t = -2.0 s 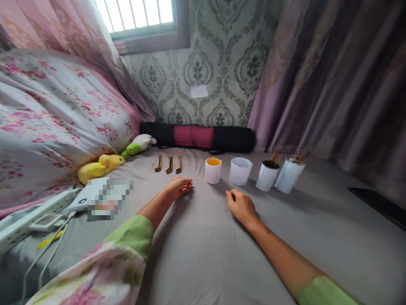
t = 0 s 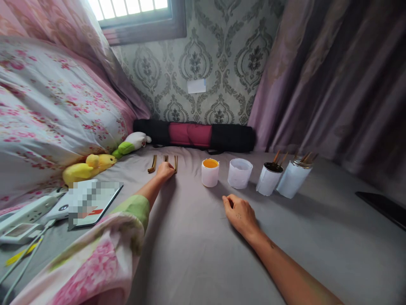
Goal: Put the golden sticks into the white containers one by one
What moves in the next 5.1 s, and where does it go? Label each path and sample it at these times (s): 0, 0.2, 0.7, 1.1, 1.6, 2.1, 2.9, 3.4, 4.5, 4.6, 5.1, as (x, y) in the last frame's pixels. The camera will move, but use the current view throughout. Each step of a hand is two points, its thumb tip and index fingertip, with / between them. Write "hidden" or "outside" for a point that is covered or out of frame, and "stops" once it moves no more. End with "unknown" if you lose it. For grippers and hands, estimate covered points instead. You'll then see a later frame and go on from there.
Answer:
golden stick with bent end: hidden hidden hidden hidden (176, 164) (178, 166) (184, 171) (191, 176) (207, 168) (210, 169) (227, 178)
left hand: (174, 171)/(174, 170) (174, 171)/(175, 171) (174, 172)/(175, 171) (176, 165)/(174, 166) (177, 170)/(175, 168) (180, 175)/(179, 171) (190, 182)/(190, 179) (197, 188)/(198, 184) (205, 197)/(209, 191) (206, 198)/(211, 192) (210, 205)/(218, 201)
right hand: (225, 198)/(226, 206) (225, 198)/(226, 206) (226, 198)/(226, 206) (226, 198)/(227, 206) (226, 198)/(226, 206) (226, 198)/(227, 207) (225, 199)/(227, 206) (226, 199)/(225, 206) (227, 200)/(224, 203) (227, 199)/(224, 202) (223, 200)/(219, 198)

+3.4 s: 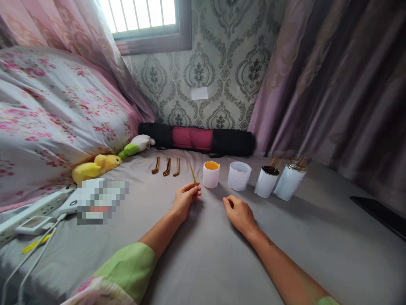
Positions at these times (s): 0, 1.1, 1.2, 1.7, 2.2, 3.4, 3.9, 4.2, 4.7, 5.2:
golden stick with bent end: (193, 176) (208, 168) (211, 170) (227, 179) (231, 185) (232, 189) (236, 188) (237, 187) (233, 189) (229, 194)
left hand: (199, 187)/(200, 184) (206, 195)/(210, 190) (207, 196)/(212, 192) (211, 203)/(218, 199) (212, 207)/(220, 204) (215, 210)/(220, 211) (218, 205)/(222, 207) (219, 204)/(222, 206) (217, 206)/(219, 205) (213, 206)/(214, 205)
right hand: (226, 199)/(225, 205) (227, 199)/(224, 202) (227, 198)/(224, 201) (223, 198)/(219, 197) (224, 197)/(221, 198) (226, 196)/(223, 197) (229, 194)/(225, 195) (228, 194)/(225, 195) (227, 195)/(224, 196) (231, 192)/(229, 193)

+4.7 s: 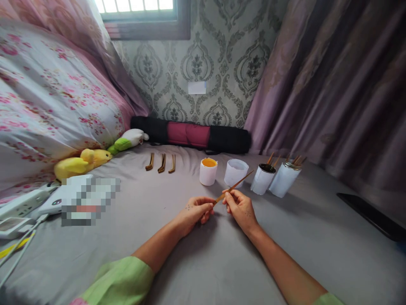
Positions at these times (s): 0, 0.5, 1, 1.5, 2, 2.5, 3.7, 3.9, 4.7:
golden stick with bent end: (232, 187) (227, 192) (225, 194) (222, 194) (220, 194) (221, 195) (280, 175) (288, 171) (295, 161)
left hand: (216, 204)/(217, 203) (212, 204)/(213, 203) (208, 203)/(209, 202) (204, 202)/(206, 201) (203, 201)/(204, 200) (204, 200)/(204, 200) (194, 194)/(196, 191) stops
right hand: (227, 193)/(223, 194) (230, 190)/(227, 191) (240, 186)/(235, 189) (246, 184)/(241, 187) (247, 186)/(243, 188) (249, 186)/(246, 189) (319, 163)/(314, 168) (333, 154)/(325, 160) (331, 142)/(321, 147)

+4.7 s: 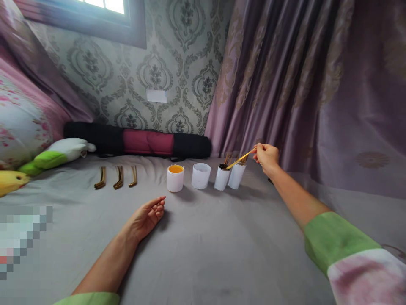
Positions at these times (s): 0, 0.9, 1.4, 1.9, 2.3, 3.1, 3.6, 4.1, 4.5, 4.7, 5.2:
golden stick with bent end: (240, 158) (232, 162) hidden hidden hidden hidden hidden hidden hidden hidden hidden
right hand: (257, 144)/(253, 147) (238, 150)/(235, 154) unknown

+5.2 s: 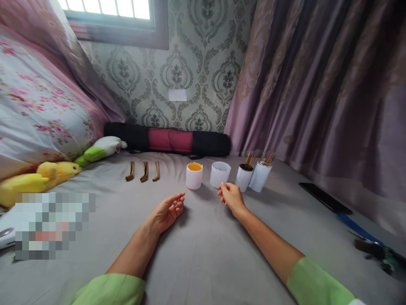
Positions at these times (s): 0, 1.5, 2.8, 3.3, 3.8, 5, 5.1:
left hand: (182, 196)/(184, 194) (181, 194)/(183, 191) (165, 179)/(165, 181) (159, 174)/(159, 174) (159, 173)/(160, 173) (157, 176)/(160, 174) (157, 176)/(160, 174)
right hand: (221, 183)/(218, 189) (218, 189)/(214, 197) stops

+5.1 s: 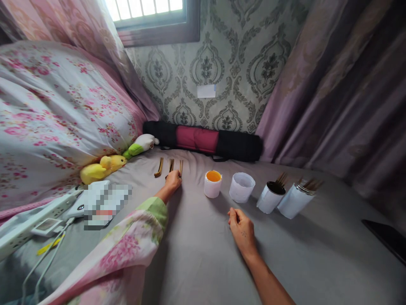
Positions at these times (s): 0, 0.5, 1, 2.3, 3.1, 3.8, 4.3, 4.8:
golden stick with bent end: hidden hidden hidden (183, 168) (187, 173) (189, 179) (192, 182) (194, 182)
left hand: (178, 178)/(181, 176) (179, 178)/(181, 176) (180, 178)/(181, 177) (183, 169)/(182, 170) (189, 179)/(190, 178) (195, 190)/(195, 186) (197, 194)/(198, 191) (200, 199)/(201, 195)

